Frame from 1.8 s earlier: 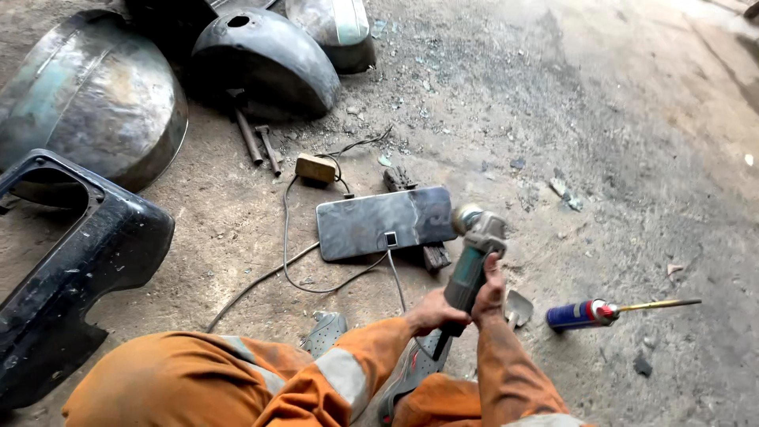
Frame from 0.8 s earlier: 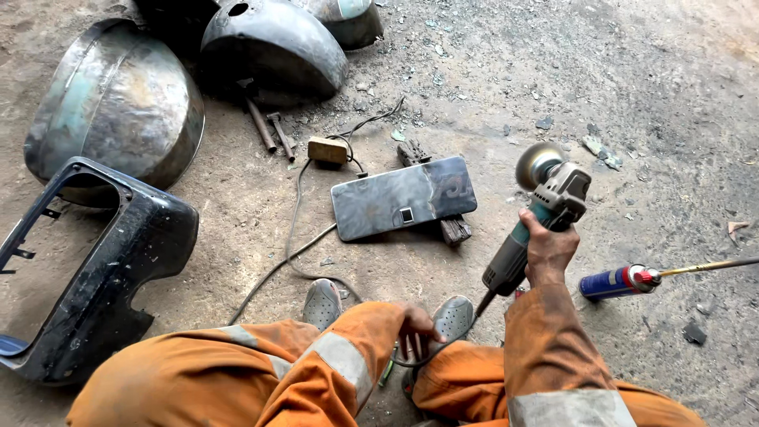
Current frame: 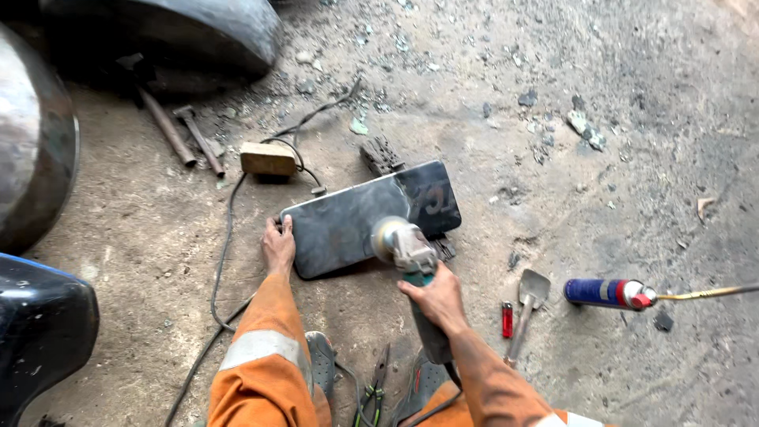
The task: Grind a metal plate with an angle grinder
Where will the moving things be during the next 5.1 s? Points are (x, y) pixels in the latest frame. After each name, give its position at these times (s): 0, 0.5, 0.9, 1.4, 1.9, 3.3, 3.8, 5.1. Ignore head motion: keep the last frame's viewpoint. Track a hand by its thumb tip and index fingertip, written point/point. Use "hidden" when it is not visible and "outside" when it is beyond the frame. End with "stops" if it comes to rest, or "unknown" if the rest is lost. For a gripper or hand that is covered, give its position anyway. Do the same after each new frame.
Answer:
teal and gray angle grinder: (420, 282) (435, 268) (462, 252) (434, 262) (428, 268) (422, 280) (418, 284) (434, 313)
dark rectangular metal plate: (370, 221) (365, 222) (364, 220) (371, 217) (375, 222) (388, 221) (388, 219) (405, 252)
left hand: (286, 217)/(283, 224) (283, 221)/(283, 226) (282, 223)/(282, 228) (280, 223)/(281, 230) (298, 243)/(285, 229) (297, 238)/(287, 222) (299, 240)/(289, 226) (295, 248)/(293, 252)
right hand: (399, 289)/(423, 275) (413, 267)/(428, 263) (443, 244)/(459, 247) (412, 258)/(433, 255) (408, 264)/(433, 259) (409, 275)/(430, 273) (406, 279)/(426, 280) (420, 308)/(440, 307)

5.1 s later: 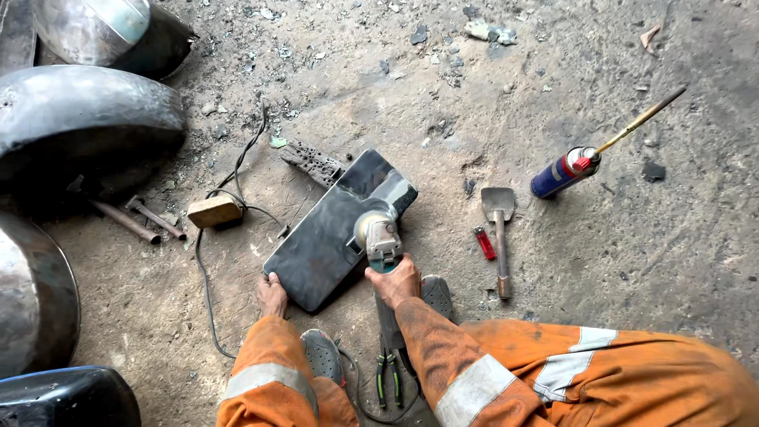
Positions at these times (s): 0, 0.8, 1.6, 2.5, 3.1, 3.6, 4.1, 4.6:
teal and gray angle grinder: (385, 270) (389, 277) (410, 260) (425, 261) (433, 239) (421, 224) (412, 205) (425, 226)
dark rectangular metal plate: (340, 230) (341, 234) (343, 239) (343, 244) (341, 246) stops
right hand: (367, 271)/(393, 263) (372, 275)/(392, 274) (390, 261)/(411, 262) (408, 257)/(434, 258) (412, 230)/(436, 232) (395, 218)/(424, 216) (384, 200)/(413, 197) (396, 225)/(429, 223)

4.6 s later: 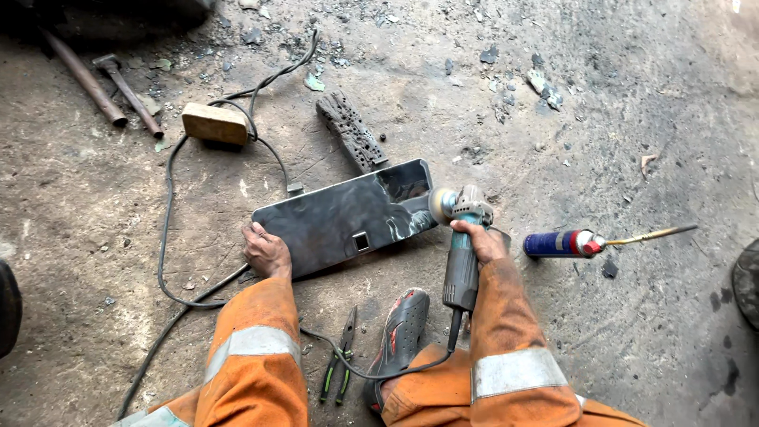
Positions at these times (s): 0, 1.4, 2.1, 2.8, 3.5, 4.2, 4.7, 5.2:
teal and gray angle grinder: (465, 240) (421, 211) (409, 213) (409, 212) (418, 207) (418, 227) (409, 233) (408, 237)
left hand: (255, 226)/(257, 232) (257, 226)/(260, 230) (255, 225)/(260, 230) (255, 224)/(258, 224) (256, 227)/(257, 225) (293, 231)/(258, 213) (286, 239)/(260, 220) (289, 241)/(267, 227)
right hand: (443, 228)/(462, 237) (401, 209)/(430, 201) (389, 214)/(415, 203) (388, 211)/(417, 200) (393, 207)/(415, 198) (396, 227)/(418, 221) (390, 230)/(415, 219) (392, 234)/(413, 225)

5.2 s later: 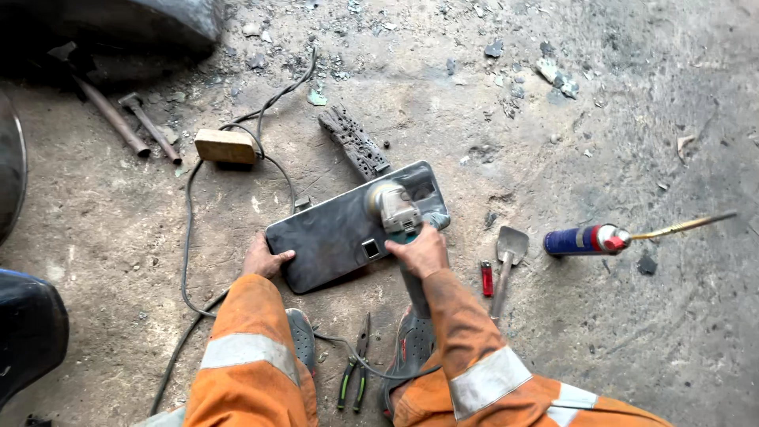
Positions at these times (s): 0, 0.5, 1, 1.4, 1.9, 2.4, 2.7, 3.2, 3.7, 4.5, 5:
teal and gray angle grinder: (406, 242) (439, 233) (415, 240) (398, 253) (408, 238) (407, 241) (405, 246) (398, 250) (402, 254) (396, 261) (422, 260)
right hand: (387, 241)/(411, 229) (418, 230)/(442, 223) (393, 240)/(416, 234) (374, 249)/(400, 243) (389, 233)/(412, 232) (388, 236)/(412, 239) (387, 242)/(411, 243) (382, 245)/(405, 245) (386, 250)/(408, 251) (379, 259)/(403, 259) (406, 257)/(427, 257)

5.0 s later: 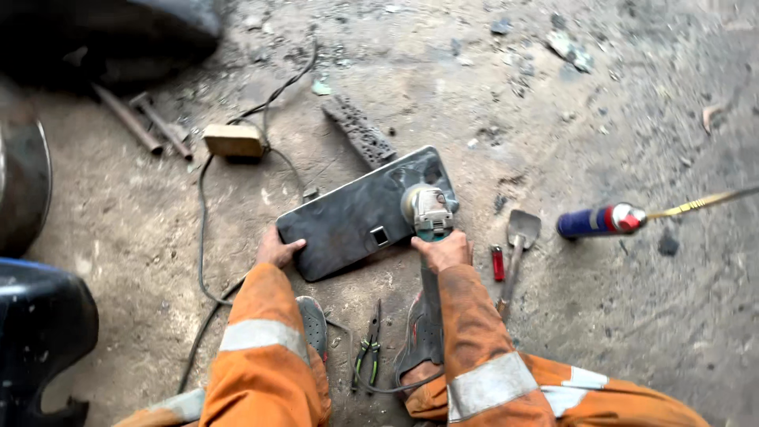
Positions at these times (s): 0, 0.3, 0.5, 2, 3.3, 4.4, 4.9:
teal and gray angle grinder: (433, 244) (449, 246) (466, 235) (445, 218) (428, 213) (443, 211) (447, 207)
right hand: (416, 241)/(438, 241) (426, 248)/(453, 239) (438, 240)/(468, 228) (422, 229)/(444, 213) (404, 225)/(427, 211) (420, 223)/(445, 213) (421, 217)/(448, 210)

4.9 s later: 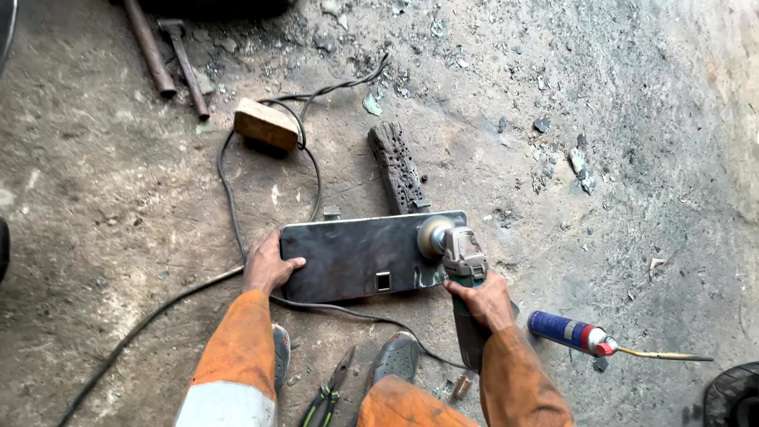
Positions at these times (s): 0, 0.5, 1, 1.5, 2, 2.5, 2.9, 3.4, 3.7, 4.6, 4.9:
teal and gray angle grinder: (468, 285) (476, 285) (461, 297) (454, 292) (455, 292) (454, 298) (454, 293) (446, 292) (439, 304) (440, 299) (459, 320)
left hand: (304, 261)/(284, 242) (305, 265)/(284, 245) (300, 260)/(286, 238) (304, 263)/(283, 242) (304, 261)/(282, 240) (303, 255)/(280, 231) (346, 288)/(315, 269) (482, 369)/(453, 335) (474, 355)/(452, 333) (458, 349)/(448, 344) (480, 372)/(459, 358)
right hand: (443, 287)/(465, 286) (455, 289)/(473, 287) (441, 298)/(458, 289) (430, 293)/(452, 288) (431, 293)/(453, 287) (432, 302)/(452, 294) (430, 302)/(451, 291) (428, 301)/(449, 289) (423, 310)/(442, 300) (429, 293)/(432, 292) (446, 319)/(453, 312)

